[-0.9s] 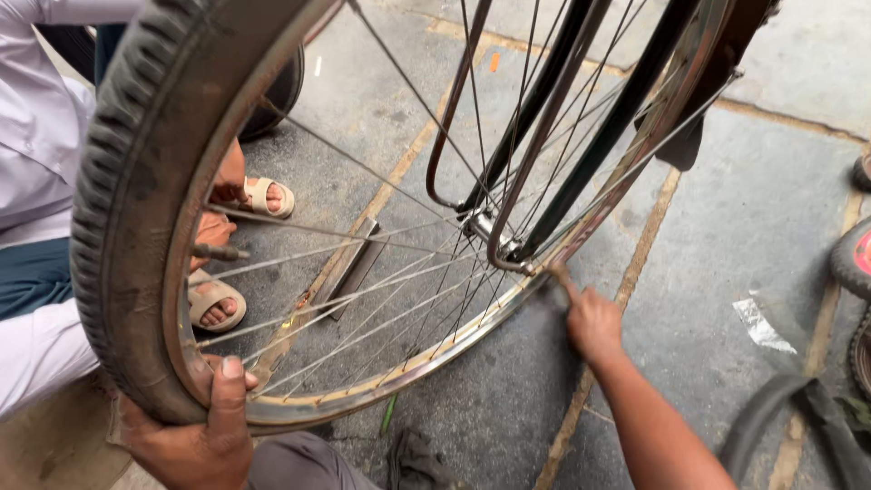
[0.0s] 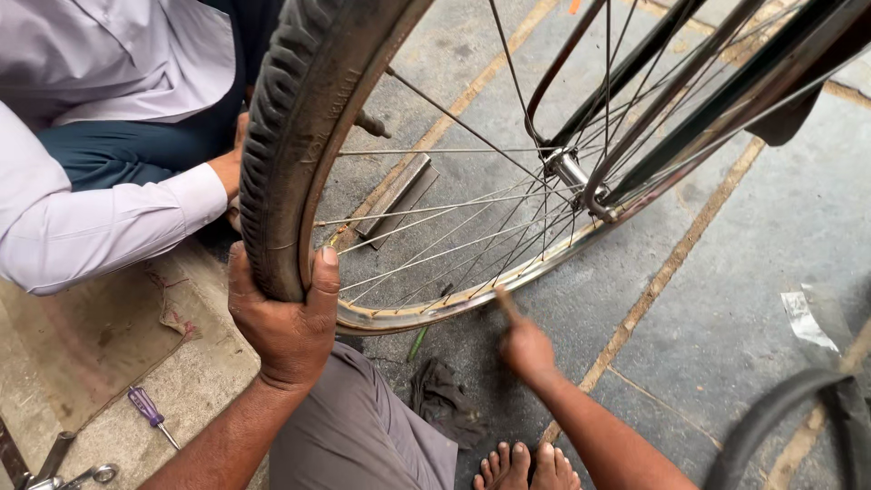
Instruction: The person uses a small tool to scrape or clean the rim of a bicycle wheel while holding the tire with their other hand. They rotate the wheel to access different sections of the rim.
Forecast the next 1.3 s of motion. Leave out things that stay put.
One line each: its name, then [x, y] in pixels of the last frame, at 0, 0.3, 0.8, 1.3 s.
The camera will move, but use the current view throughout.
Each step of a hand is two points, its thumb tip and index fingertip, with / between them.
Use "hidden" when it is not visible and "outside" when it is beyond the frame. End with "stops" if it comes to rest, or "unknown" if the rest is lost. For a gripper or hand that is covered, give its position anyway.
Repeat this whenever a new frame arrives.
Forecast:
small flat scraping tool: [509, 308] [493, 297] [489, 300] [484, 305]
right hand: [509, 334]/[495, 287] [499, 332]/[487, 286] [497, 337]/[485, 294] [489, 338]/[483, 291]

